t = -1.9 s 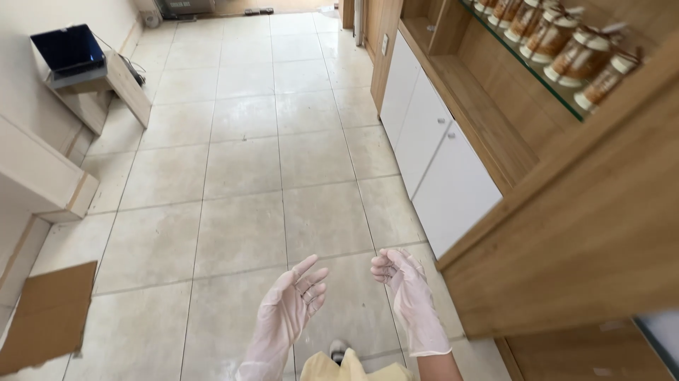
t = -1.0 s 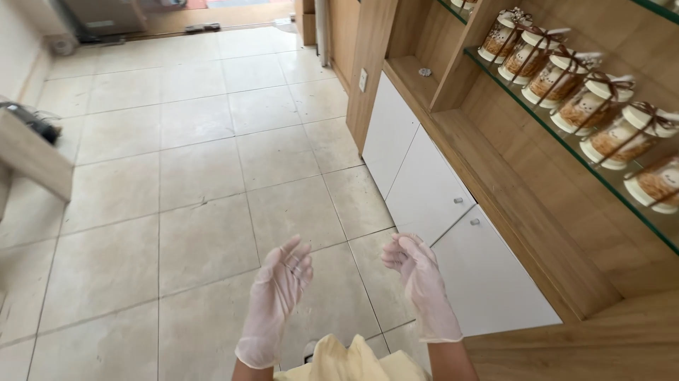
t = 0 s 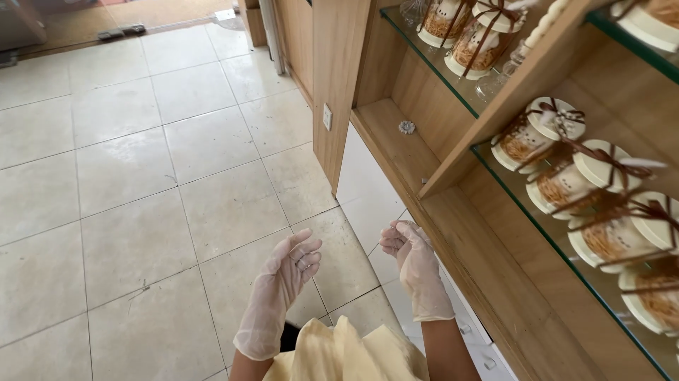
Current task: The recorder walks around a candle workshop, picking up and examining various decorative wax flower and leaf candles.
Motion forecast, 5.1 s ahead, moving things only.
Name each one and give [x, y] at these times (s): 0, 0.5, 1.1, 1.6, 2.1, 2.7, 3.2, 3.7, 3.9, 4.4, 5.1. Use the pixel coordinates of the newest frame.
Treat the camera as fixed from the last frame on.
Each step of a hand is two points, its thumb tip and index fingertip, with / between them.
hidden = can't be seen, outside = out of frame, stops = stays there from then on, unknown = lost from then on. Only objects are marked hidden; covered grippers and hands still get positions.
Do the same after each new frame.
pale blue daisy wax candle: [406, 127] [406, 127] [406, 127] [405, 126] [393, 123] [348, 109] [337, 163] [248, 320] [202, 380] outside outside
left hand: [284, 241]/[306, 233] [301, 105]/[320, 110] [318, 56]/[333, 68] [329, 53]/[341, 63] [359, 45]/[368, 60] [332, 108]/[364, 108] [319, 166]/[354, 170] [228, 318]/[274, 331] [184, 366]/outside outside outside
right hand: [401, 224]/[395, 226] [394, 152]/[391, 153] [386, 127]/[407, 135] [401, 118]/[401, 126] [404, 121]/[403, 119] [335, 107]/[364, 114] [309, 161]/[340, 172] [200, 312]/[240, 340] [152, 368]/outside outside outside

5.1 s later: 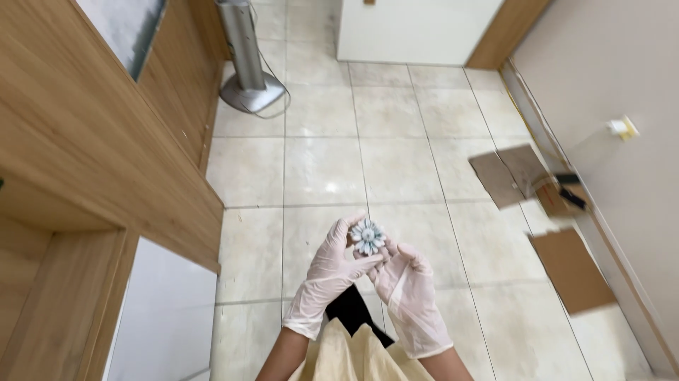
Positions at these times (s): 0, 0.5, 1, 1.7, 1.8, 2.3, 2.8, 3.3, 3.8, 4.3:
pale blue daisy wax candle: [367, 236] [332, 73] [301, 2] outside outside outside outside outside outside outside
left hand: [383, 258]/[362, 213] [348, 97]/[326, 76] [310, 23]/[296, 6] outside outside outside outside outside outside outside
right hand: [402, 243]/[377, 228] [359, 87]/[338, 85] [324, 14]/[312, 16] outside outside outside outside outside outside outside

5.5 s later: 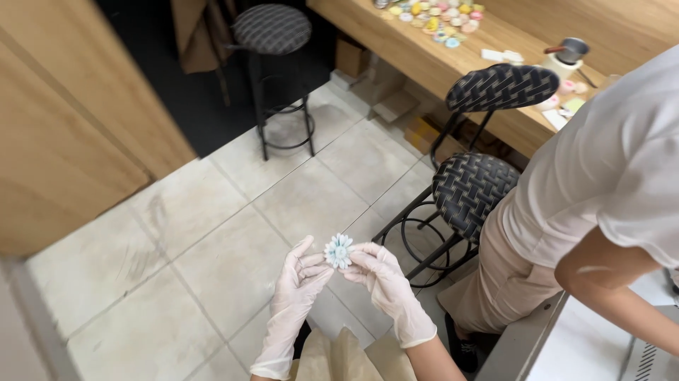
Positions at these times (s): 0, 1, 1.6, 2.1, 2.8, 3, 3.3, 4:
pale blue daisy wax candle: [338, 251] [330, 91] [385, 16] [404, 18] [397, 33] [395, 34] [403, 28] [405, 38]
left hand: [328, 273]/[310, 240] [326, 91]/[326, 75] [377, 18]/[377, 10] [398, 3]/[400, 7] outside outside outside outside
right hand: [356, 254]/[349, 252] [334, 84]/[336, 85] [395, 14]/[395, 16] [414, 13]/[414, 14] [403, 25]/[404, 27] [401, 28]/[402, 30] [410, 18]/[410, 21] [413, 26]/[412, 29]

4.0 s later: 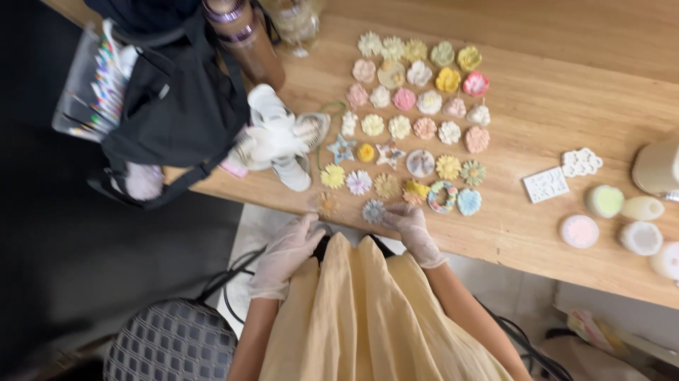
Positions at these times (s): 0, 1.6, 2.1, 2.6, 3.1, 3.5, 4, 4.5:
white tissue sheet: hidden outside outside outside [243, 101] [314, 190] [338, 206] [350, 207]
left hand: [321, 234]/[313, 217] outside outside outside [201, 162]/[207, 141] [266, 193]/[273, 129] [329, 191]/[323, 175] [257, 222]/[255, 205]

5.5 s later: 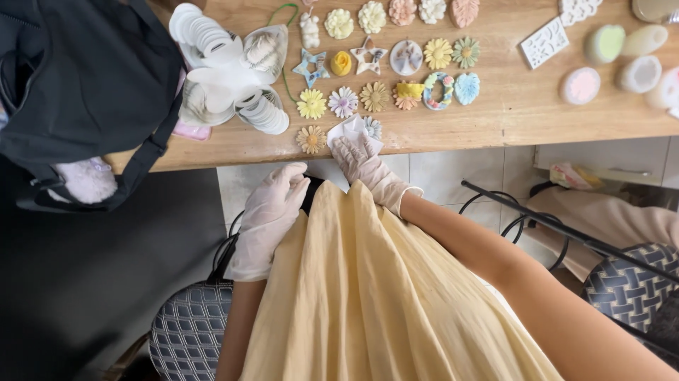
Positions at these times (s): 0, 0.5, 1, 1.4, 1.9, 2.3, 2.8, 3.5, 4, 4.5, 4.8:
pale blue daisy wax candle: [371, 129] [371, 129] [363, 130] [348, 135] [356, 134] [355, 141] stops
white tissue sheet: [349, 137] [367, 131] [385, 126] [400, 122] [404, 123] [399, 141] [365, 158] [428, 157] [505, 164] [531, 150] [511, 146]
left hand: [306, 184]/[301, 169] [322, 169]/[318, 153] [375, 158]/[384, 140] [367, 159]/[369, 147] [349, 164]/[361, 138] [319, 182]/[312, 152] [320, 186]/[315, 149] [438, 157]/[435, 111] [542, 159]/[531, 149] [541, 152]/[552, 129] [528, 146]/[536, 126]
right hand: [348, 169]/[335, 148] [383, 162]/[368, 154] [394, 125]/[395, 122] [380, 146]/[377, 123] [393, 146]/[384, 130] [390, 161]/[373, 149] [361, 185]/[350, 174] [479, 148]/[474, 142] [534, 146]/[528, 149] [589, 146]/[569, 136] [551, 140]/[548, 130]

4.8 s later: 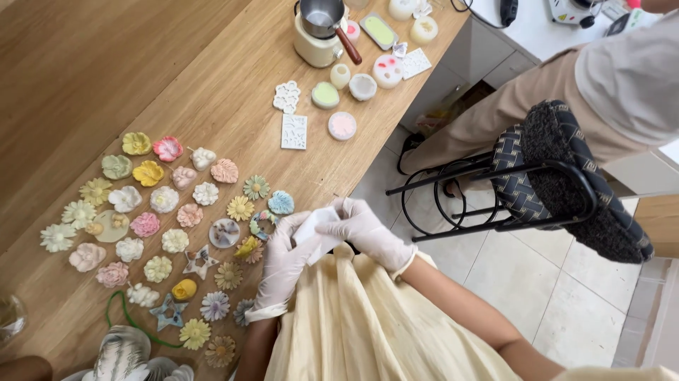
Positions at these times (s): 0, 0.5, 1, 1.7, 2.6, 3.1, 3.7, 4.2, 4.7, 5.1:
white tissue sheet: [318, 230] [317, 230] [336, 149] [220, 87] [271, 111] stops
rounded silicone mold with green wax: [325, 95] [325, 95] [325, 95] [325, 95] [329, 86] [335, 73] [352, 78] [354, 83] stops
left hand: [316, 234]/[309, 215] [304, 231]/[293, 212] [333, 148]/[326, 139] [217, 105]/[203, 94] [348, 97]/[322, 73] [362, 76]/[327, 53] [349, 64]/[337, 60] [345, 63]/[347, 62] [344, 61]/[349, 61] [340, 64]/[345, 63]
right hand: [320, 222]/[316, 212] [307, 209]/[294, 212] [326, 138]/[322, 138] [396, 85]/[393, 92] [472, 12]/[456, 13] [374, 45]/[366, 47] [369, 52]/[359, 59] [371, 59]/[358, 70] stops

